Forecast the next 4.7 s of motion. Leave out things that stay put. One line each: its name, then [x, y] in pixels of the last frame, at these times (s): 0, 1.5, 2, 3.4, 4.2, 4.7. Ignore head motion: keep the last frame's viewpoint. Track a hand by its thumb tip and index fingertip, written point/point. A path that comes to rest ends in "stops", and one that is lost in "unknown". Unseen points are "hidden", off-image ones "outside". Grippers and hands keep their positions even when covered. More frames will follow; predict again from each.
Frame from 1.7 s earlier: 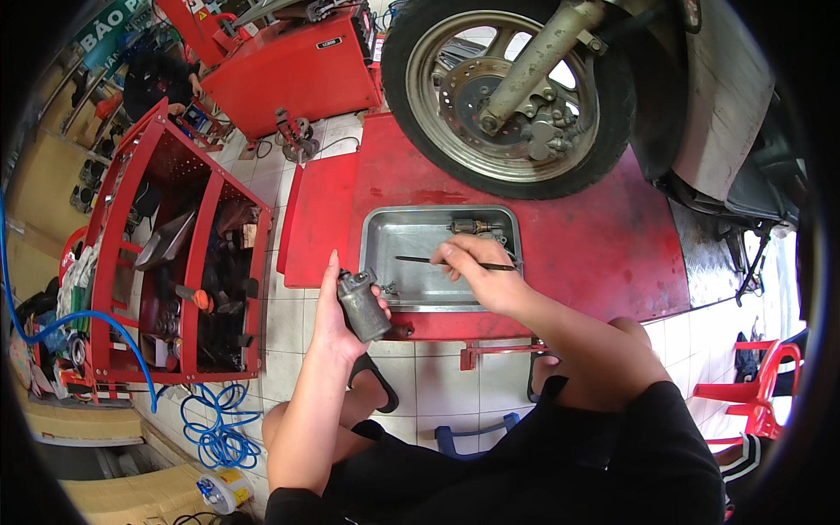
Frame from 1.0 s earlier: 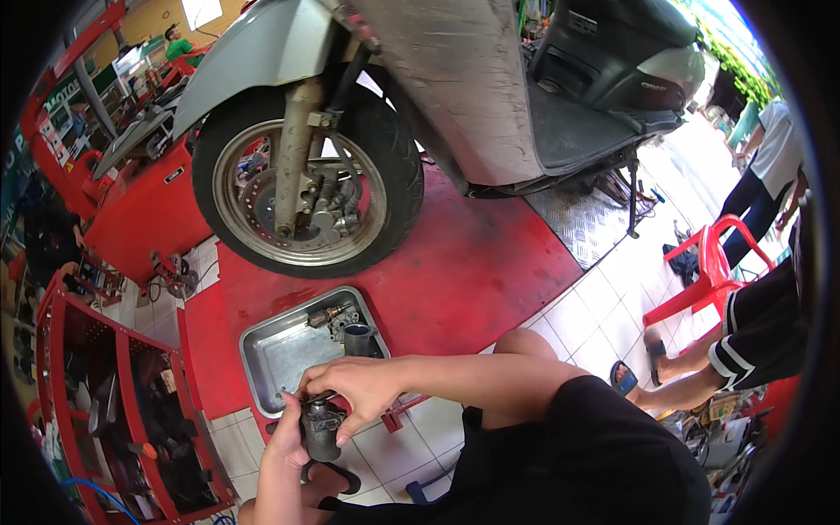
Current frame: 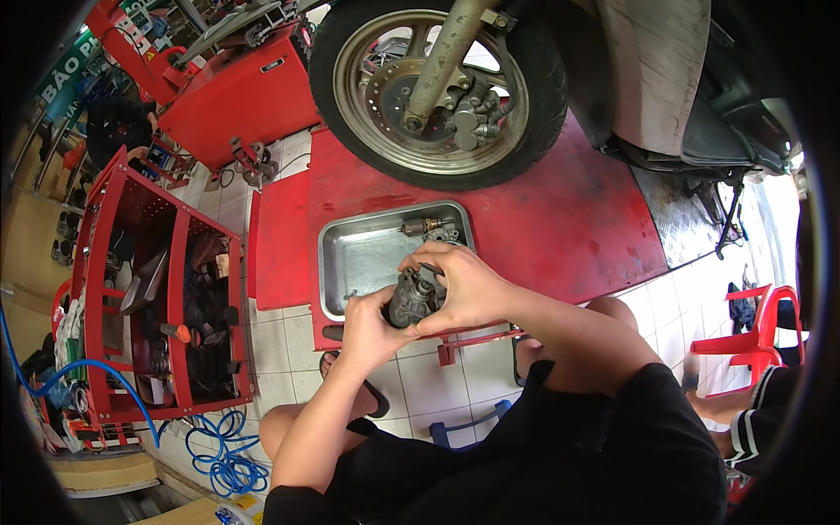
dark grey cylindrical motor housing: [400, 311] [254, 276] [253, 277] [406, 326] [399, 342] [330, 310]
grey cast metal motor end cap: [420, 291] [379, 267] [352, 249] [345, 257] stops
motor armature with copper windings: hidden [244, 260] [243, 263] [410, 323] [411, 339] [330, 303]
long black screwdriver shaft: [432, 268] [381, 252] hidden [435, 324] [440, 344] [503, 271]
left hand: [419, 326]/[405, 300] [279, 255]/[269, 259] [276, 261]/[265, 260] [421, 329]/[405, 315] [412, 343]/[396, 327] [351, 314]/[333, 302]
right hand: [422, 329]/[408, 268] [380, 292]/[399, 257] [362, 273]/[352, 229] [413, 324]/[436, 325] [418, 342]/[449, 348] [486, 225]/[504, 267]

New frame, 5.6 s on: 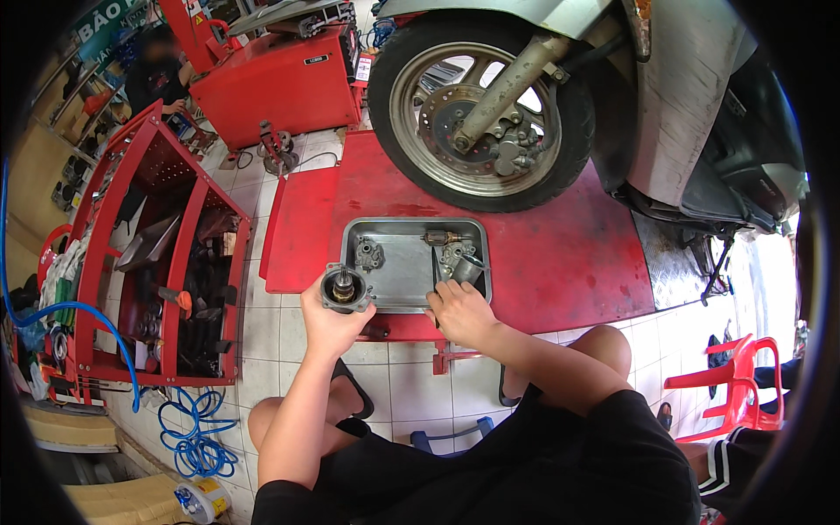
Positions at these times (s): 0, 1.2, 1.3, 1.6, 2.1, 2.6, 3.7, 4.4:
dark grey cylindrical motor housing: [344, 293] [414, 321] [416, 318] [417, 319] [409, 324] [404, 327] [404, 338] [420, 334]
motor armature with copper windings: [343, 285] [424, 317] [424, 314] [431, 317] [425, 323] [419, 325] [412, 332] [430, 327]
left hand: [369, 299]/[357, 288] [424, 323]/[409, 310] [428, 322]/[413, 308] [431, 324]/[417, 306] [417, 326]/[408, 306] [412, 338]/[404, 313] [418, 357]/[412, 328] [444, 357]/[437, 307]
right hand: [431, 314]/[438, 304] [427, 315]/[442, 324] [431, 307]/[444, 320] [440, 308]/[450, 324] [435, 317]/[448, 332] [431, 318]/[442, 335] [423, 334]/[446, 337] [438, 325]/[455, 329]

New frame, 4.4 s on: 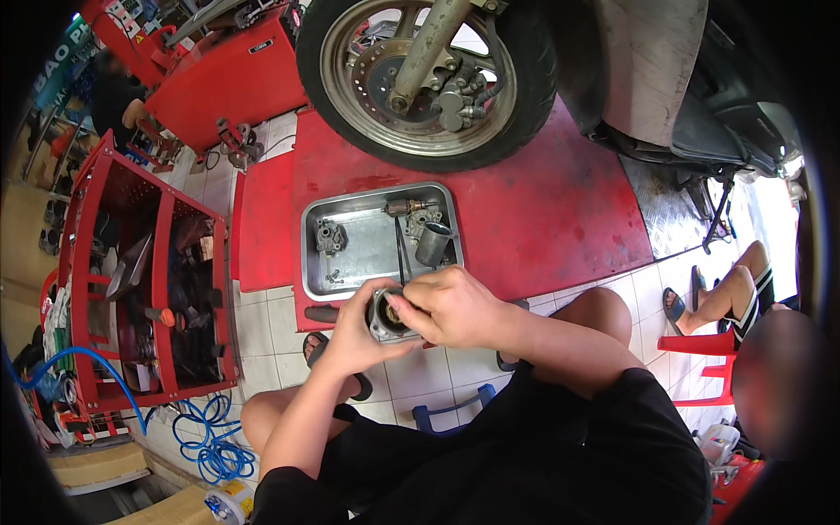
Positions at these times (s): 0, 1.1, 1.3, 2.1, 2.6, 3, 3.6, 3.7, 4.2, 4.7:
dark grey cylindrical motor housing: [386, 319] [378, 312] [373, 311] [365, 313] [392, 266] [414, 294] [420, 365] [421, 368] [431, 375] [422, 355]
motor armature with copper windings: [392, 312] [389, 309] [389, 309] [382, 310] [393, 301] [401, 294] [395, 369] [397, 371] [398, 381] [391, 358]
left hand: [414, 340]/[400, 288] [398, 312]/[382, 291] [390, 311]/[376, 291] [373, 321]/[363, 297] [427, 318]/[417, 285] [399, 336]/[391, 315] [384, 366]/[364, 374] [386, 366]/[367, 377] [379, 370]/[361, 392] [378, 348]/[365, 369]
right hand: [396, 312]/[418, 313] [397, 309]/[419, 311] [398, 308]/[420, 313] [387, 302]/[407, 308] [383, 299]/[406, 239] [418, 320]/[402, 263] [423, 390]/[410, 356] [420, 393]/[415, 360] [434, 404]/[413, 356] [418, 388]/[407, 344]

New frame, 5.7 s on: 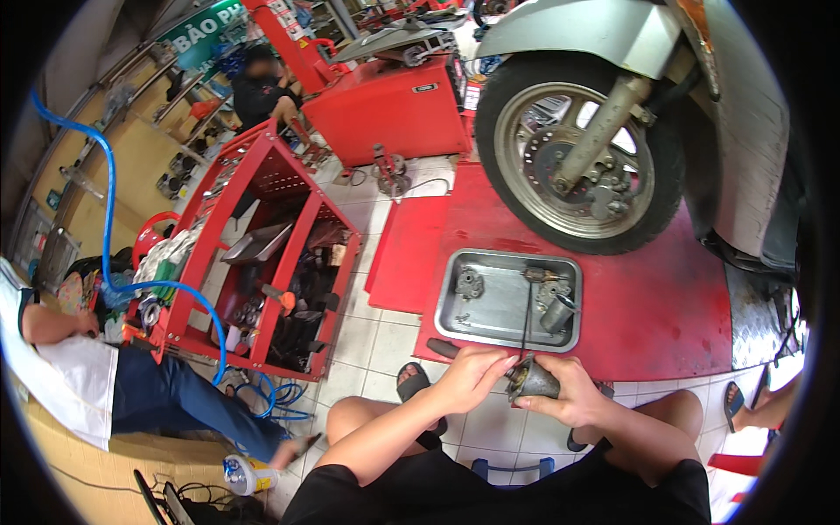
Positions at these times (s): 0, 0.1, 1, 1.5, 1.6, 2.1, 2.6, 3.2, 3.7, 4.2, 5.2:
dark grey cylindrical motor housing: [537, 381] [532, 375] [484, 352] [476, 350] [483, 352] [504, 379] [497, 365] [506, 358] [501, 357] [491, 350] [501, 353]
motor armature with copper windings: [516, 377] [512, 371] [468, 331] [476, 342] [484, 344] [510, 379] [503, 366] [513, 357] [514, 355] [507, 349] [528, 348]
left hand: [510, 361]/[505, 369] [503, 346]/[506, 352] [496, 328]/[502, 326] [509, 351]/[502, 347] [513, 361]/[502, 354] [514, 386]/[512, 369] [507, 375]/[504, 357] [516, 364]/[505, 349] [508, 367]/[500, 341] [492, 358]/[489, 333] [509, 362]/[504, 328]
right hand: [521, 406]/[526, 374] [516, 395]/[524, 362] [609, 317]/[590, 289] [540, 373]/[550, 355] [521, 390]/[541, 374] [515, 371]/[536, 376] [505, 367]/[522, 373] [517, 345]/[531, 365] [526, 344]/[533, 365] [518, 344]/[529, 366] [509, 341]/[531, 354]

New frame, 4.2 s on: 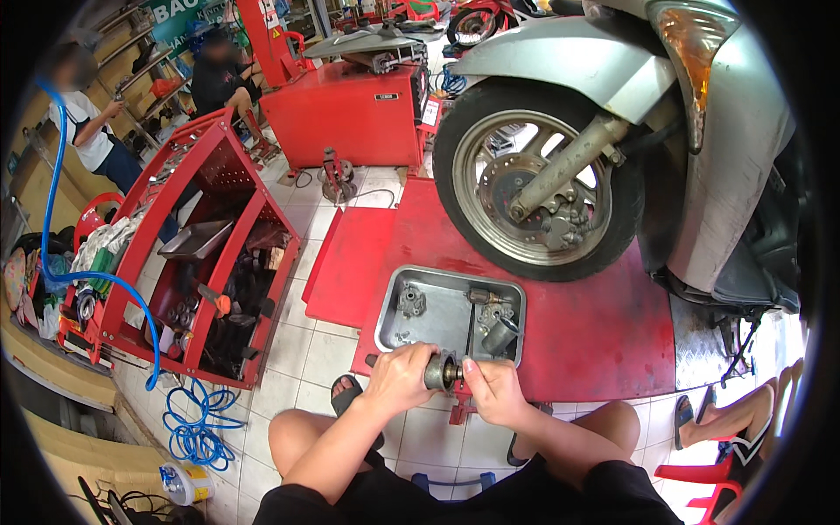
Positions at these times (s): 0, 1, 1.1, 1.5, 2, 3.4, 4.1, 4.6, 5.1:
dark grey cylindrical motor housing: [436, 371] [449, 375] [452, 374] [463, 369] [413, 347] [324, 296] [336, 298] [390, 310] [428, 324]
motor armature with copper windings: [453, 371] [476, 371] [480, 372] [490, 367] [515, 354] [414, 321] [410, 324] hidden hidden
left hand: [436, 380]/[434, 355] [454, 384]/[449, 351] [457, 383]/[452, 349] [452, 373]/[455, 348] [422, 359]/[412, 336] [355, 291]/[348, 289] [369, 292]/[361, 297] [411, 311]/[404, 303] [451, 343]/[434, 311]
right hand: [465, 368]/[475, 389] [456, 365]/[477, 377] [462, 358]/[474, 379] [476, 351]/[483, 379] [533, 323]/[530, 354] [423, 312]/[434, 328] [423, 326]/[436, 325] [414, 336]/[409, 292] [427, 352]/[425, 301]

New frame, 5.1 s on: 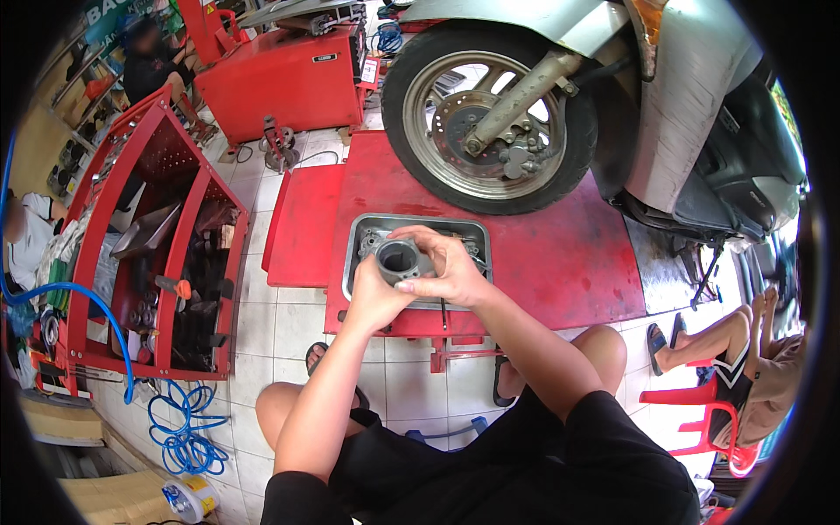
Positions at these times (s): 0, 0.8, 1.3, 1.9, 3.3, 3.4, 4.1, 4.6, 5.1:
dark grey cylindrical motor housing: [400, 261] [400, 246] [399, 240] stops
long black screwdriver shaft: [444, 304] [444, 304] [444, 304] [444, 304] [463, 249] [461, 249] [453, 236] [463, 237] [458, 245]
left hand: [425, 281]/[402, 251] [359, 284]/[333, 249] [352, 283]/[329, 254] [381, 293]/[359, 262] [389, 297]/[370, 265] [389, 297]/[370, 265] [388, 298]/[369, 269] [394, 296]/[376, 269] [411, 302]/[402, 275]
right hand: [404, 291]/[393, 240] [417, 247]/[406, 229] [412, 239]/[412, 225] [454, 334]/[459, 325] [451, 249]/[449, 246] [453, 245]/[451, 244] [467, 250]/[439, 237] [452, 257]/[449, 247] [455, 237]/[439, 245]

